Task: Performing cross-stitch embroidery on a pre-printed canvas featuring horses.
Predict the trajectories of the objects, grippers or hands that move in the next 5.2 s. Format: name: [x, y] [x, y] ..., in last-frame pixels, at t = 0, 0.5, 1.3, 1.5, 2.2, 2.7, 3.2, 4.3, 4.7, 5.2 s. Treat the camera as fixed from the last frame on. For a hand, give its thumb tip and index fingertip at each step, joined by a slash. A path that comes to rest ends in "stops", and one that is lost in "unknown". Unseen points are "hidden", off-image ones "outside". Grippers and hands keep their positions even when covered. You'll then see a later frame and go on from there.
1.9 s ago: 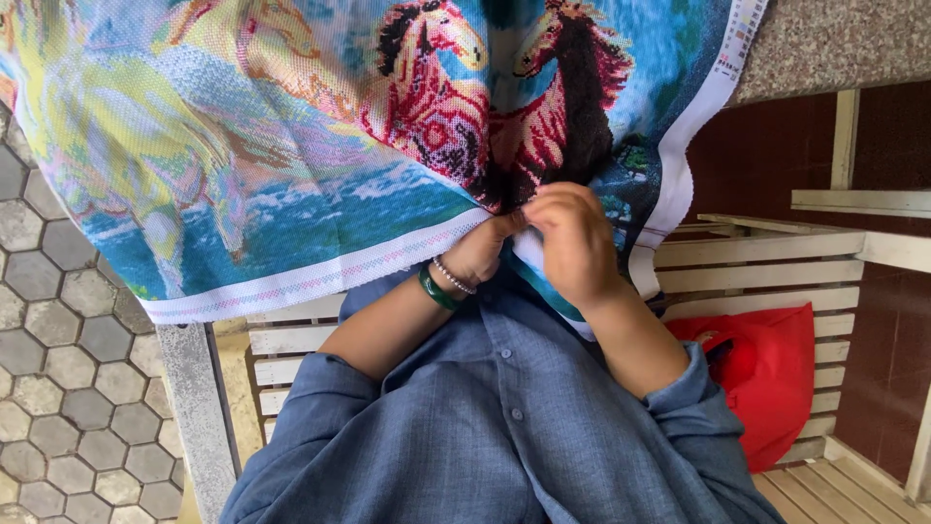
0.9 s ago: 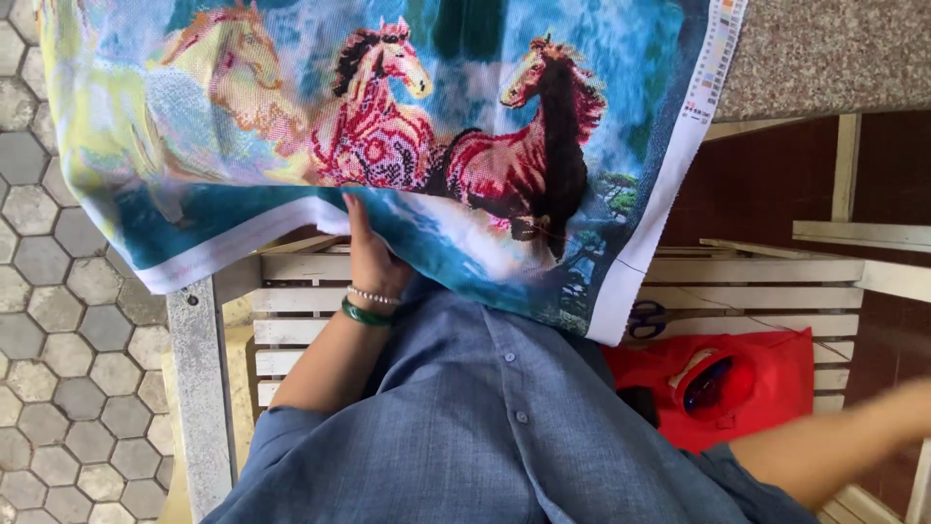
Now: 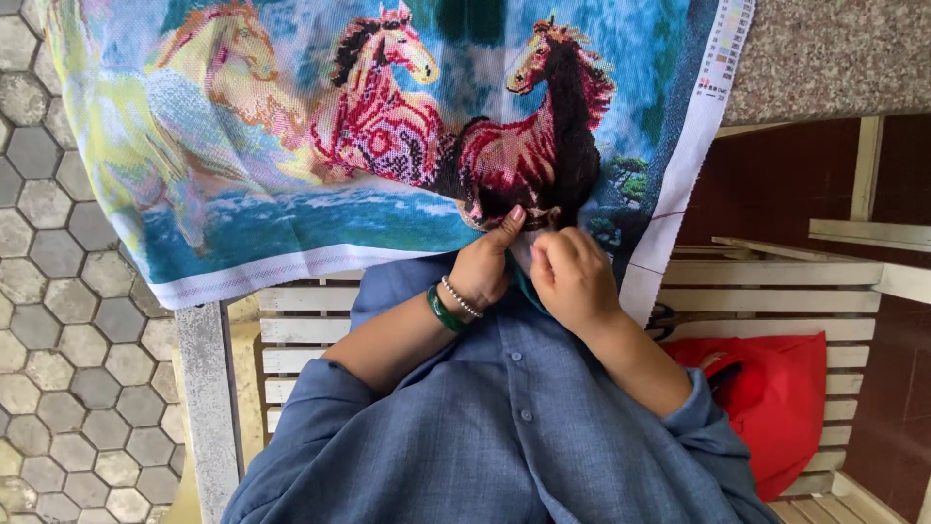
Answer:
needle with red thread: [541, 237] [561, 219] [548, 218] [547, 218] [545, 217] [545, 219] [543, 217] [528, 194] [745, 226] hidden
left hand: [517, 199]/[519, 204] [536, 203]/[537, 196] [540, 214]/[534, 202] [540, 214]/[534, 202] [535, 204]/[529, 196] [535, 211]/[532, 203] [537, 207]/[537, 204] [548, 207]/[521, 191] [521, 210]/[506, 188] [520, 186]/[508, 196]
right hand: [543, 243]/[545, 243] [587, 224]/[574, 221] [557, 224]/[554, 220] [555, 224]/[552, 221] [551, 218]/[555, 215] [552, 216]/[550, 214] [550, 216]/[549, 217] [526, 208]/[525, 208] [780, 213]/[779, 207] unknown

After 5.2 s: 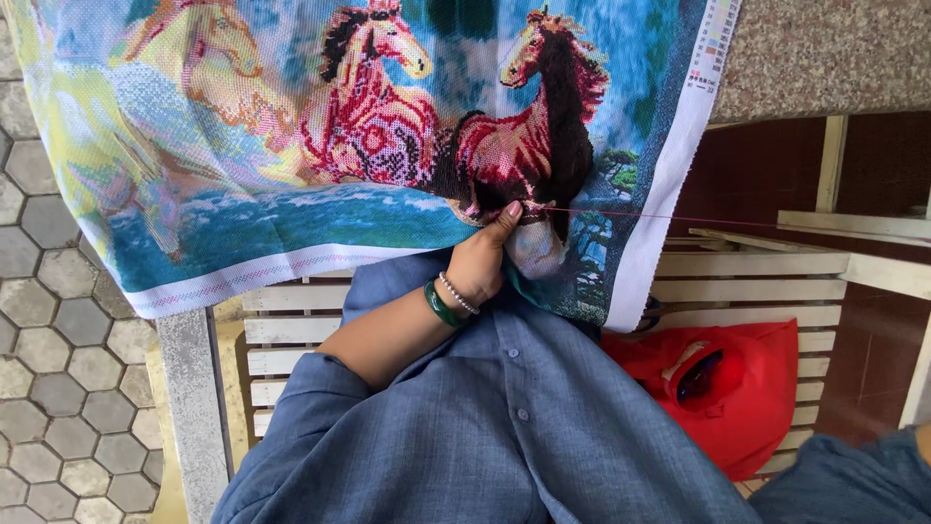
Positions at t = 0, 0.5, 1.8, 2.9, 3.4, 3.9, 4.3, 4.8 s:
needle with red thread: hidden hidden [543, 211] [543, 210] [537, 209] [531, 205] [526, 208] [594, 223]
left hand: [518, 182]/[502, 191] [526, 187]/[510, 191] [550, 199]/[528, 194] [540, 205]/[529, 201] [538, 205]/[529, 198] [550, 191]/[530, 196] [550, 192]/[521, 194] [518, 194]/[511, 193]

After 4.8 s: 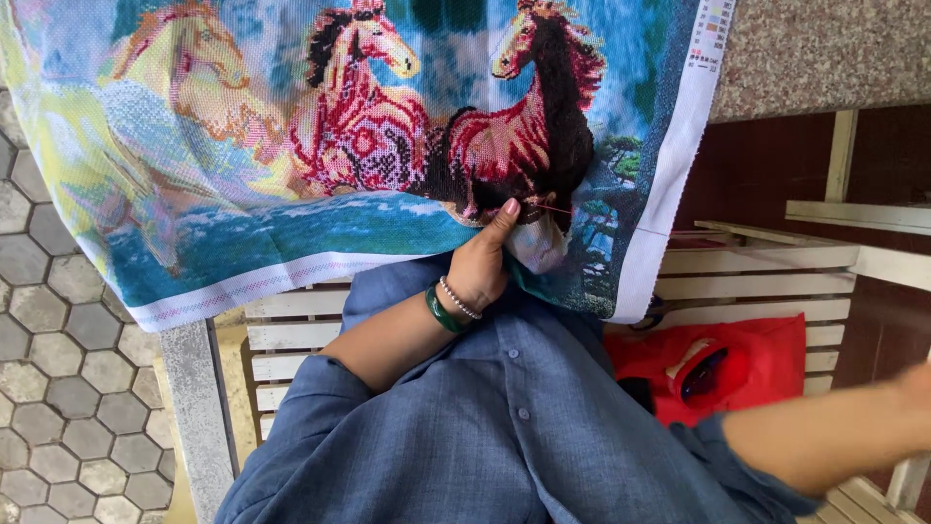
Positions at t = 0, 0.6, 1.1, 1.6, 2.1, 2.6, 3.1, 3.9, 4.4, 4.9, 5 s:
needle with red thread: [590, 227] [665, 240] [537, 212] stops
left hand: [512, 199]/[506, 196] [515, 186]/[513, 190] [524, 192]/[515, 193] [526, 193]/[517, 193] [526, 191]/[517, 196] [528, 199]/[516, 188] [532, 200]/[519, 191] [528, 194]/[514, 193] [526, 190]/[516, 193] [546, 189]/[526, 199] [552, 190]/[527, 198]

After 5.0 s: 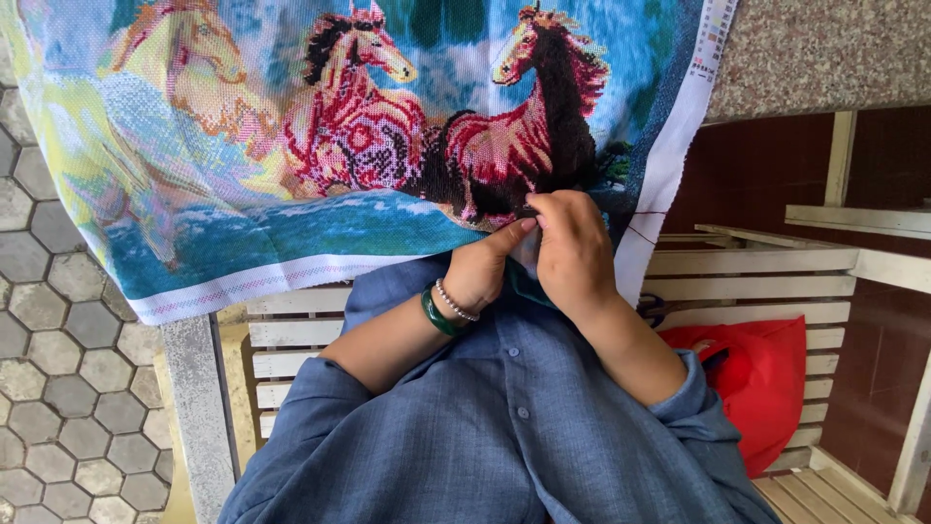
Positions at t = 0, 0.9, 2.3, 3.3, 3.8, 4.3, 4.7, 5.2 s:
needle with red thread: [534, 214] [514, 230] hidden [538, 212] [539, 215] [539, 212] [541, 213] [522, 208]
left hand: [557, 192]/[531, 201] [542, 214]/[522, 191] [530, 213]/[512, 184] [538, 181]/[519, 187] [534, 194]/[520, 191] [535, 199]/[523, 191] [543, 198]/[527, 192] [538, 205]/[516, 191]
right hand: [547, 208]/[538, 199] [520, 217]/[512, 219] [851, 295]/[856, 295] [550, 213]/[545, 208] [548, 208]/[545, 208] [546, 207]/[546, 210] [552, 208]/[551, 205] [540, 204]/[530, 207]

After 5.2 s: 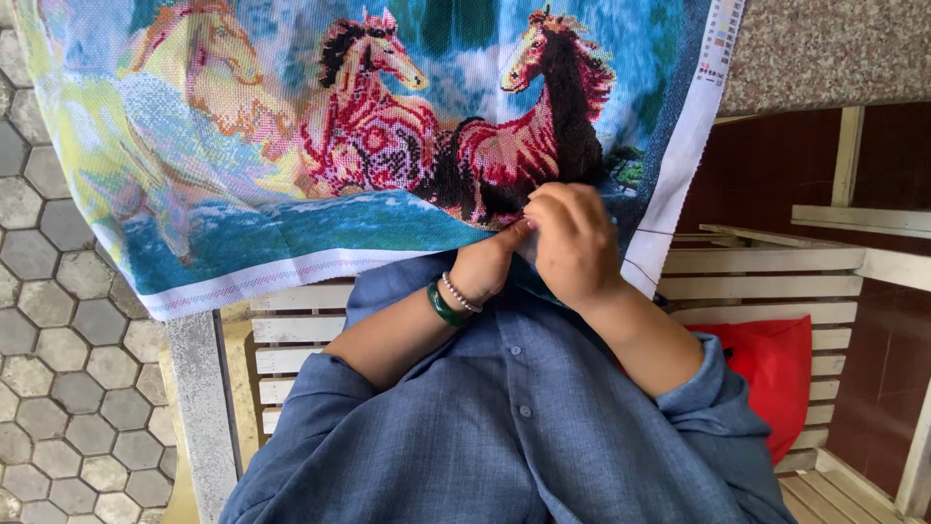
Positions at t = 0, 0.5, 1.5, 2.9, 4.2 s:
needle with red thread: [528, 208] [726, 242] [541, 216] stops
left hand: [543, 206]/[521, 191] [527, 191]/[518, 189] [530, 188]/[518, 189] [522, 202]/[514, 192] [539, 189]/[526, 190]
right hand: [545, 204]/[536, 207] [834, 206]/[798, 221] [549, 219]/[552, 214] [545, 226]/[546, 220] [551, 205]/[547, 206]

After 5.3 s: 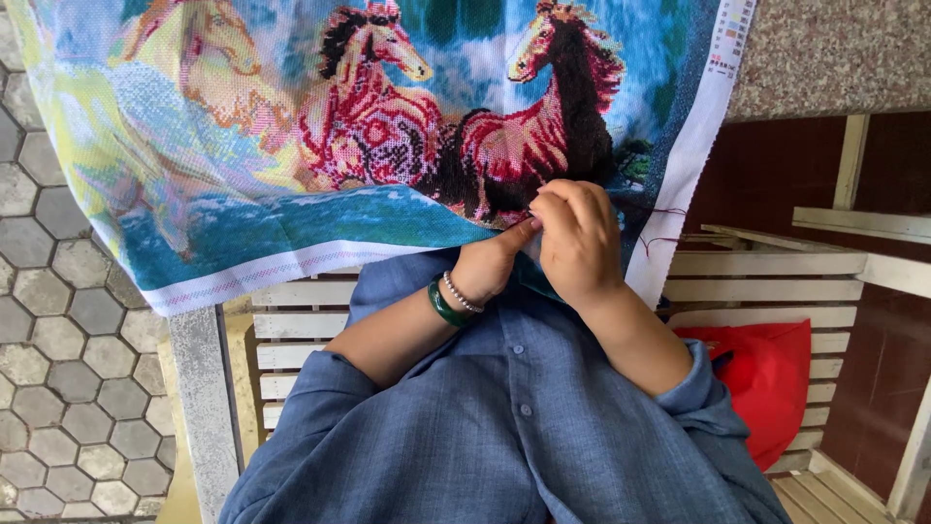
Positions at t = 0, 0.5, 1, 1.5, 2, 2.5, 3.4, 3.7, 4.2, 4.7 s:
needle with red thread: [534, 210] [622, 236] [663, 248] [543, 205] [546, 202] [548, 202] [543, 203] [554, 199] [530, 183] [854, 190]
left hand: [546, 200]/[526, 191] [530, 183]/[519, 197] [528, 180]/[522, 187] [537, 176]/[521, 184] [539, 179]/[519, 182] [539, 182]/[526, 184] [540, 197]/[530, 190] [541, 191]/[529, 186] [538, 188]/[522, 181] [532, 208]/[522, 185]

